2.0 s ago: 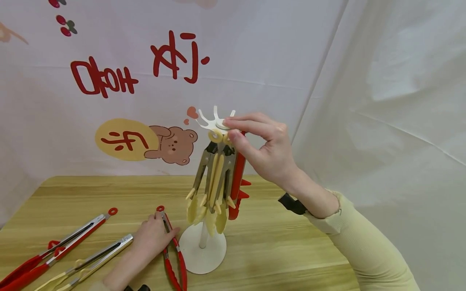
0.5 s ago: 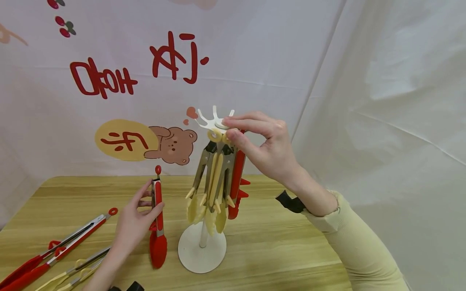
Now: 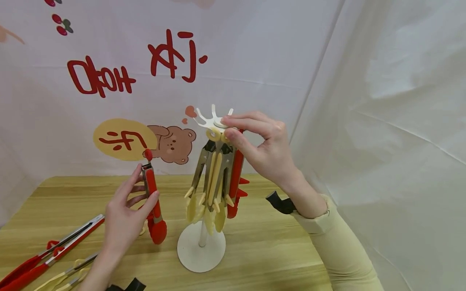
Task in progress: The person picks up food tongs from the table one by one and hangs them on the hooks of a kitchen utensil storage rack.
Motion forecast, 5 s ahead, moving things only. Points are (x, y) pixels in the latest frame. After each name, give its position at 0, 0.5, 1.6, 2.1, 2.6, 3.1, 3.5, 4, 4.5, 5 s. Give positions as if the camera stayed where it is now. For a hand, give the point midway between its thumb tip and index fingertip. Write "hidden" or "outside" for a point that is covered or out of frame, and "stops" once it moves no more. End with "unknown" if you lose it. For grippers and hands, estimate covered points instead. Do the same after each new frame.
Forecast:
red silicone tongs: (153, 200) (152, 196) (166, 173) (166, 164) (171, 159) (173, 158) (176, 158) (178, 157) stops
left hand: (149, 180) (149, 183) (167, 167) (169, 158) (173, 152) (175, 148) (179, 147) (181, 148) stops

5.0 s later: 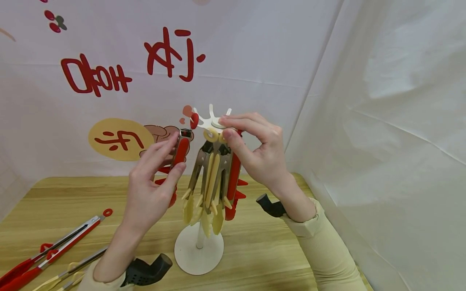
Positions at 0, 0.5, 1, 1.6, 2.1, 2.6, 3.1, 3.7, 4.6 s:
red silicone tongs: (178, 158) (182, 162) (185, 166) (190, 163) (192, 164) (199, 165) stops
left hand: (181, 150) (187, 153) (188, 157) (190, 165) (188, 170) (188, 175) (170, 182) (145, 196) (132, 226)

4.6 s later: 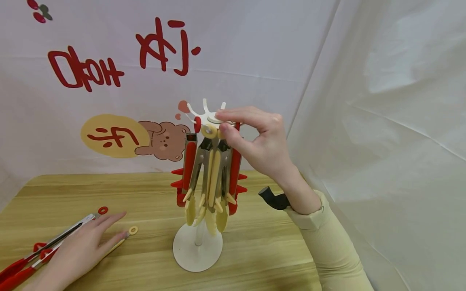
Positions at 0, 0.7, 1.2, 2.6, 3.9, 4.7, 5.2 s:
yellow silicone tongs: (84, 263) (84, 263) (80, 266) (86, 262) (99, 243) (119, 223) (128, 209)
left hand: (126, 225) (119, 240) (112, 252) (108, 253) (120, 230) (130, 212) (134, 199)
right hand: (220, 122) (224, 122) (227, 121) stops

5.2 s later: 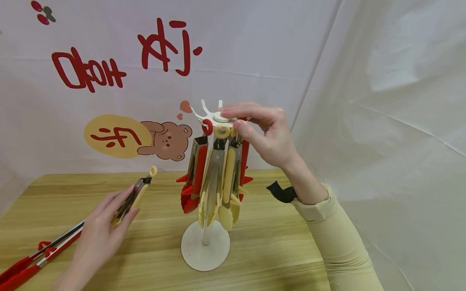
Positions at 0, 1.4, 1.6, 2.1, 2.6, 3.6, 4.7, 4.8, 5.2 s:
yellow silicone tongs: (124, 211) (145, 184) (149, 180) (160, 171) (167, 162) (175, 152) (180, 152) stops
left hand: (136, 199) (146, 177) (150, 173) (161, 165) (169, 156) (178, 143) (184, 144) stops

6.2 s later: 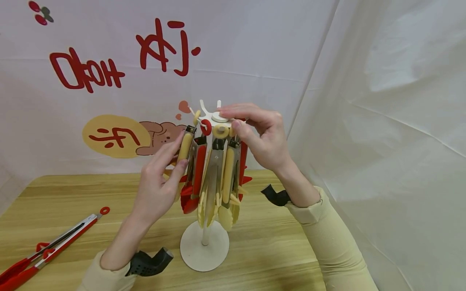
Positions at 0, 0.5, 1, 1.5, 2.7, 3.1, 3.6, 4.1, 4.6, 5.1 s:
left hand: (186, 147) (186, 149) (187, 150) (188, 150) (188, 156) (184, 157) (164, 166) (142, 177) (136, 185) (122, 196)
right hand: (228, 119) (229, 119) (229, 118) (228, 118) (228, 118) (228, 119) (228, 118) (226, 122) (218, 125) (217, 123)

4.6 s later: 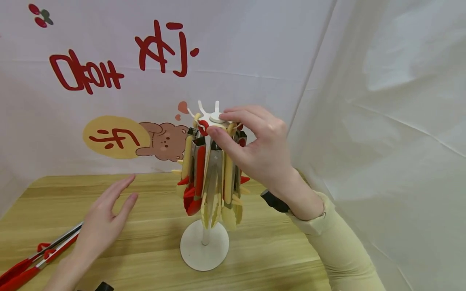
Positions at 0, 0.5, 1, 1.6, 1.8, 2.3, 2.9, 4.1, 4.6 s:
red silicone tongs: (44, 254) (44, 254) (44, 254) (47, 252) (46, 252) (47, 250) (50, 250) (53, 245) (63, 238)
left hand: (135, 186) (121, 196) (109, 208) (99, 213) (96, 214) (89, 222) (79, 232) (80, 230) (89, 221)
right hand: (216, 126) (215, 124) (217, 123) (221, 123) (222, 122) stops

